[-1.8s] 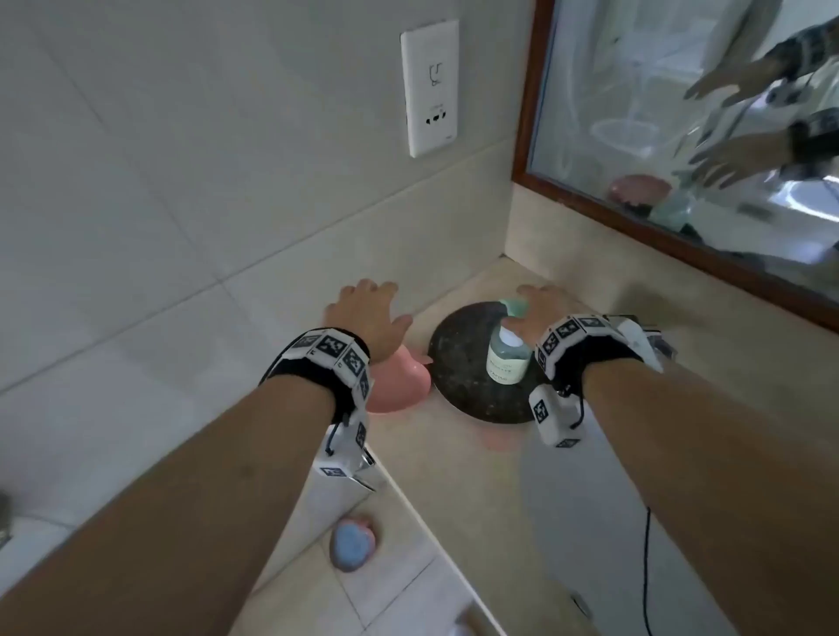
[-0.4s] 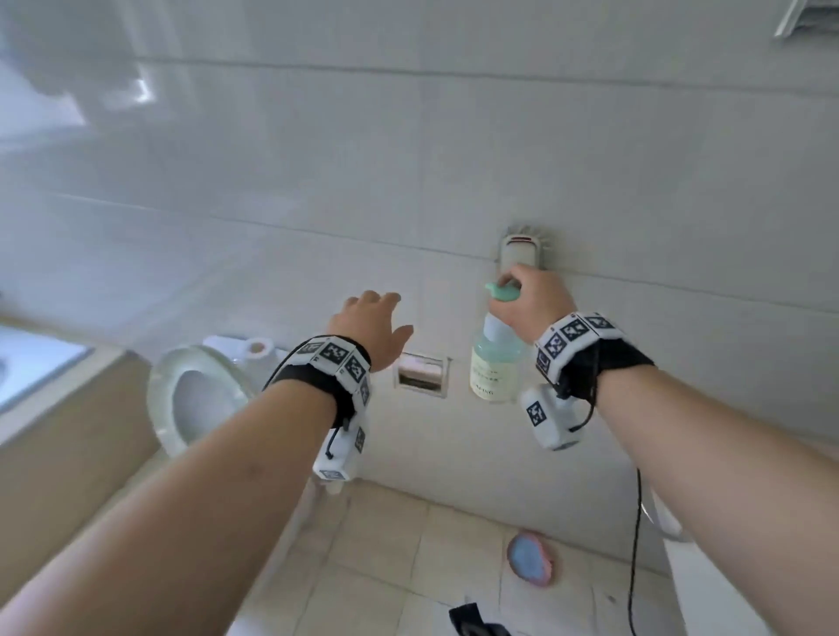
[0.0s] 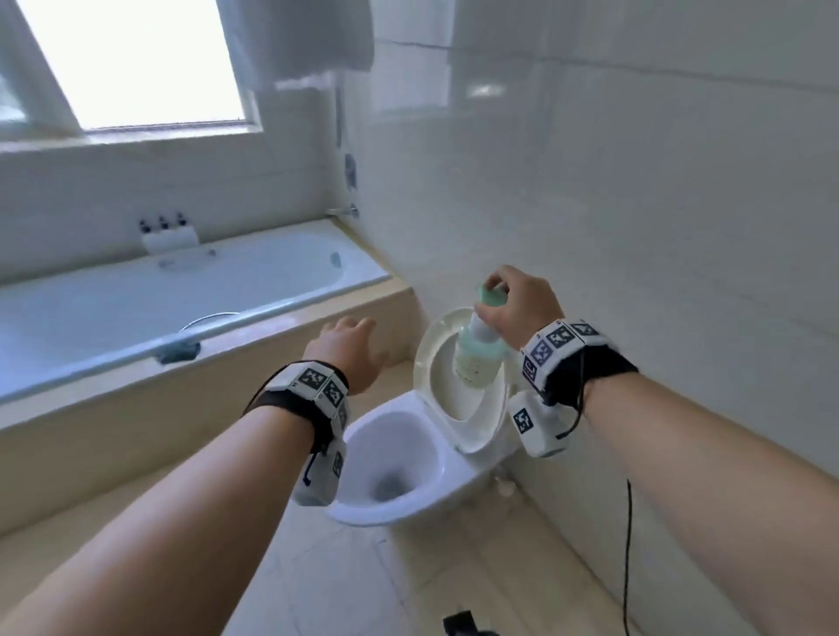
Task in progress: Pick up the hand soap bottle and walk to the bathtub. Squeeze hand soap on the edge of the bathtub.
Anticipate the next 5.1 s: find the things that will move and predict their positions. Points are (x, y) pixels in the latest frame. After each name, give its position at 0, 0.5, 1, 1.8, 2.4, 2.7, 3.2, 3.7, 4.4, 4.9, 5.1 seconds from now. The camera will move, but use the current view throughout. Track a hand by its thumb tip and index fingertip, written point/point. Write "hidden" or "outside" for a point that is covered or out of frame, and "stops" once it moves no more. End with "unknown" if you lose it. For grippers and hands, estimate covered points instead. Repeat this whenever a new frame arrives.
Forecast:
green pump hand soap bottle: (480, 345) (201, 311) (30, 311) outside outside outside outside outside outside outside outside
left hand: (388, 349)/(374, 319) (115, 323)/(90, 309) outside outside outside outside outside outside outside outside outside
right hand: (478, 305)/(487, 295) (172, 266)/(176, 254) outside outside outside outside outside outside outside outside outside/(4, 329)

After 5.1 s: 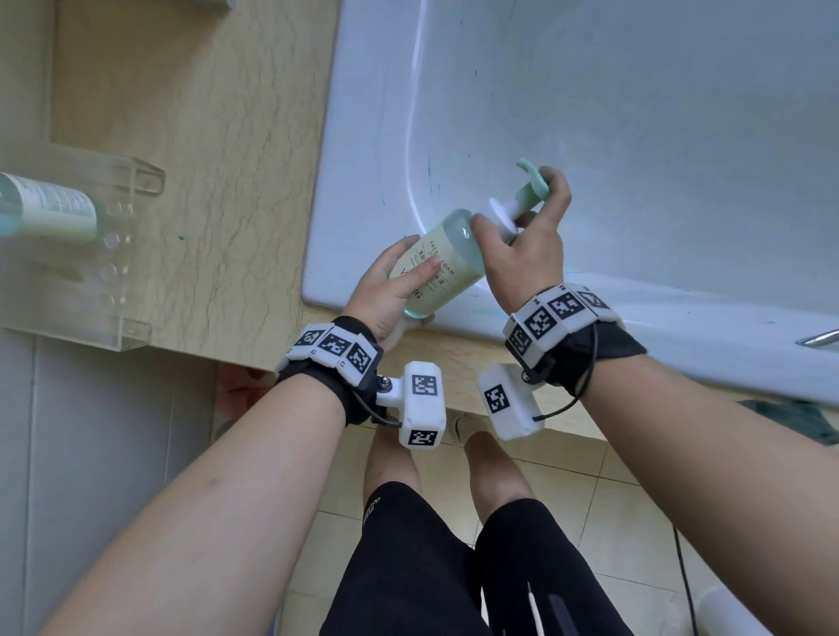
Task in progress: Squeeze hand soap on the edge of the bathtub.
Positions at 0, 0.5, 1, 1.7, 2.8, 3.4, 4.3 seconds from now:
green pump hand soap bottle: (454, 253) (433, 249) (410, 244) (348, 286) (544, 400) (584, 420) (531, 420)
left hand: (437, 263)/(424, 242) (412, 251)/(406, 233) (386, 243)/(382, 227) (327, 288)/(329, 264) (529, 400)/(520, 367) (576, 420)/(562, 389) (516, 418)/(508, 391)
right hand: (482, 215)/(535, 174) (464, 197)/(509, 181) (437, 190)/(483, 179) (371, 244)/(431, 230) (605, 382)/(652, 376) (648, 404)/(695, 400) (581, 398)/(633, 388)

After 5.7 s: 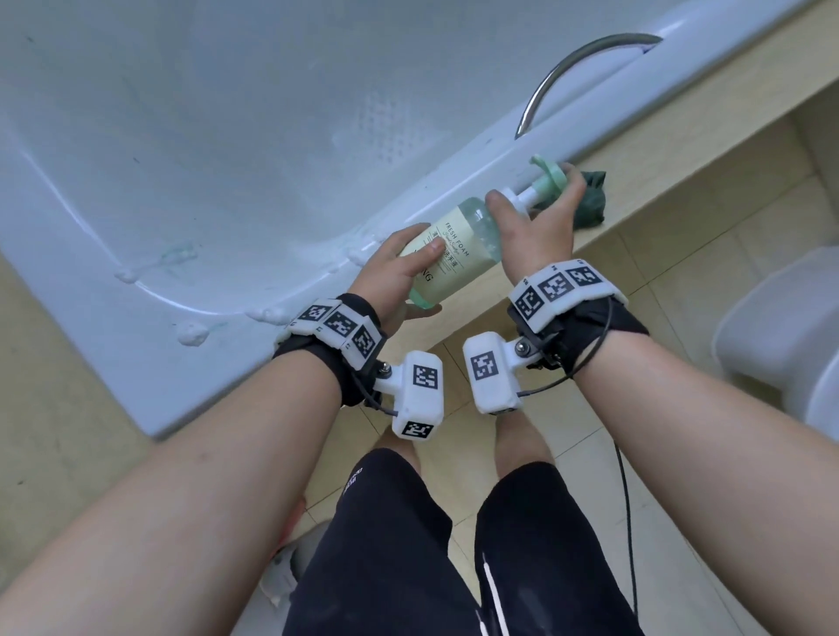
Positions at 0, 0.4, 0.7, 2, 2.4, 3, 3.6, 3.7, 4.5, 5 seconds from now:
green pump hand soap bottle: (467, 243) (528, 231) (571, 208) (712, 89) (771, 37) outside outside outside outside outside
left hand: (441, 243)/(434, 229) (508, 234)/(498, 218) (551, 215)/(533, 196) (698, 85)/(677, 81) (756, 26)/(735, 25) outside outside outside outside outside
right hand: (493, 194)/(551, 167) (560, 184)/(596, 170) (602, 159)/(644, 130) (757, 32)/(798, 17) outside outside outside outside outside outside

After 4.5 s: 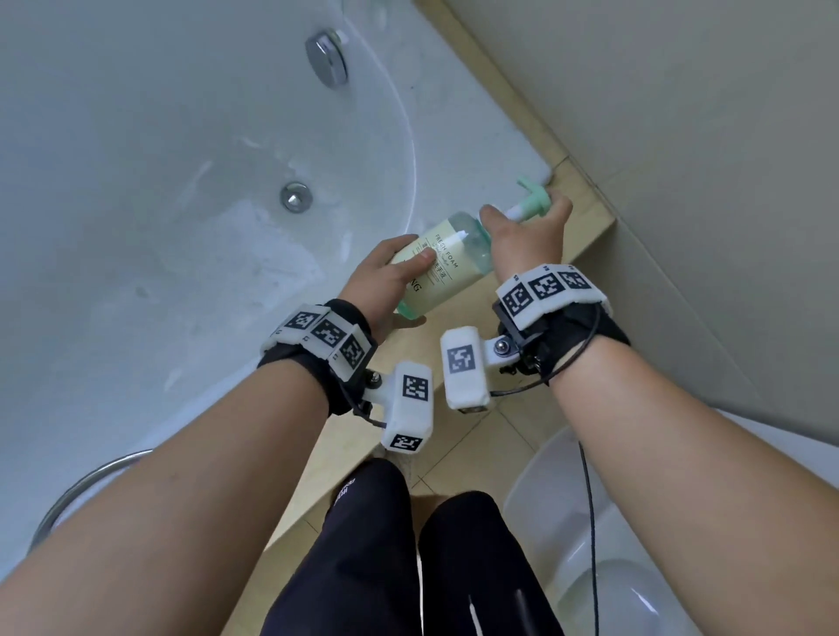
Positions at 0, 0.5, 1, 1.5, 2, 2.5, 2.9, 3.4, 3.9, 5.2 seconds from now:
green pump hand soap bottle: (454, 258) (480, 194) (492, 112) (462, 53) outside outside outside outside outside (3, 60)
left hand: (431, 254)/(424, 240) (455, 194)/(451, 185) (470, 117)/(458, 110) (439, 60)/(429, 58) (387, 9)/(380, 12) outside outside outside outside outside
right hand: (487, 206)/(532, 188) (500, 141)/(544, 111) (516, 48)/(558, 12) outside outside outside outside outside outside outside

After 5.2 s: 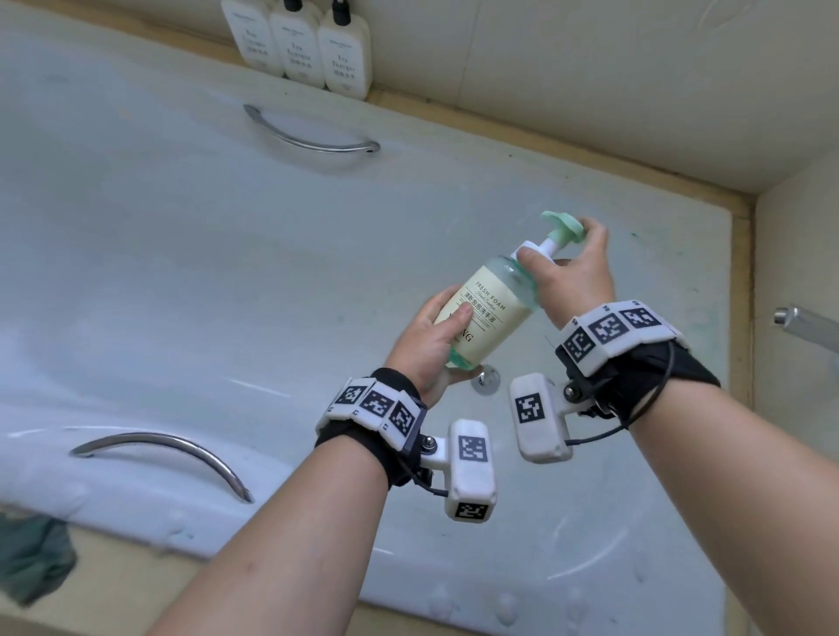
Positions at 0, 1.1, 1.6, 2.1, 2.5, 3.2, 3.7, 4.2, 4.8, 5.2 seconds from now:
green pump hand soap bottle: (498, 300) (345, 444) (472, 590) outside outside outside outside outside outside outside
left hand: (471, 307)/(471, 288) (314, 449)/(316, 414) (447, 597)/(444, 562) outside/(345, 625) outside outside outside outside outside outside
right hand: (522, 247)/(565, 220) (375, 396)/(431, 364) (500, 548)/(542, 522) (397, 618)/(441, 598) outside outside outside outside outside outside

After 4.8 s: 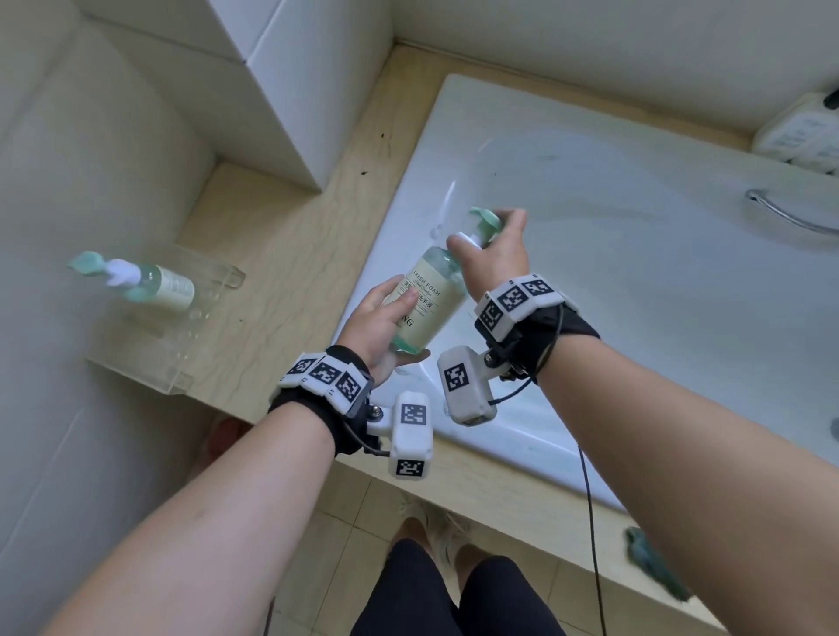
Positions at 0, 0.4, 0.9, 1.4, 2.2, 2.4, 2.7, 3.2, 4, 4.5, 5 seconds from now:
green pump hand soap bottle: (434, 290) (470, 263) (495, 257) (517, 240) (555, 183) (534, 192) (471, 222) (435, 216) (511, 131) (529, 183) (550, 174)
left hand: (416, 293)/(408, 280) (452, 266)/(444, 253) (479, 258)/(476, 240) (502, 239)/(499, 223) (540, 180)/(535, 169) (517, 187)/(512, 181) (454, 221)/(448, 219) (419, 219)/(413, 213) (494, 135)/(490, 129) (514, 178)/(509, 176) (535, 171)/(531, 167)
right hand: (456, 234)/(487, 218) (497, 221)/(534, 195) (518, 220)/(560, 200) (549, 207)/(588, 191) (591, 147)/(619, 141) (562, 154)/(599, 145) (487, 181)/(516, 166) (445, 173)/(474, 156) (536, 85)/(571, 72) (561, 142)/(590, 138) (589, 131)/(613, 129)

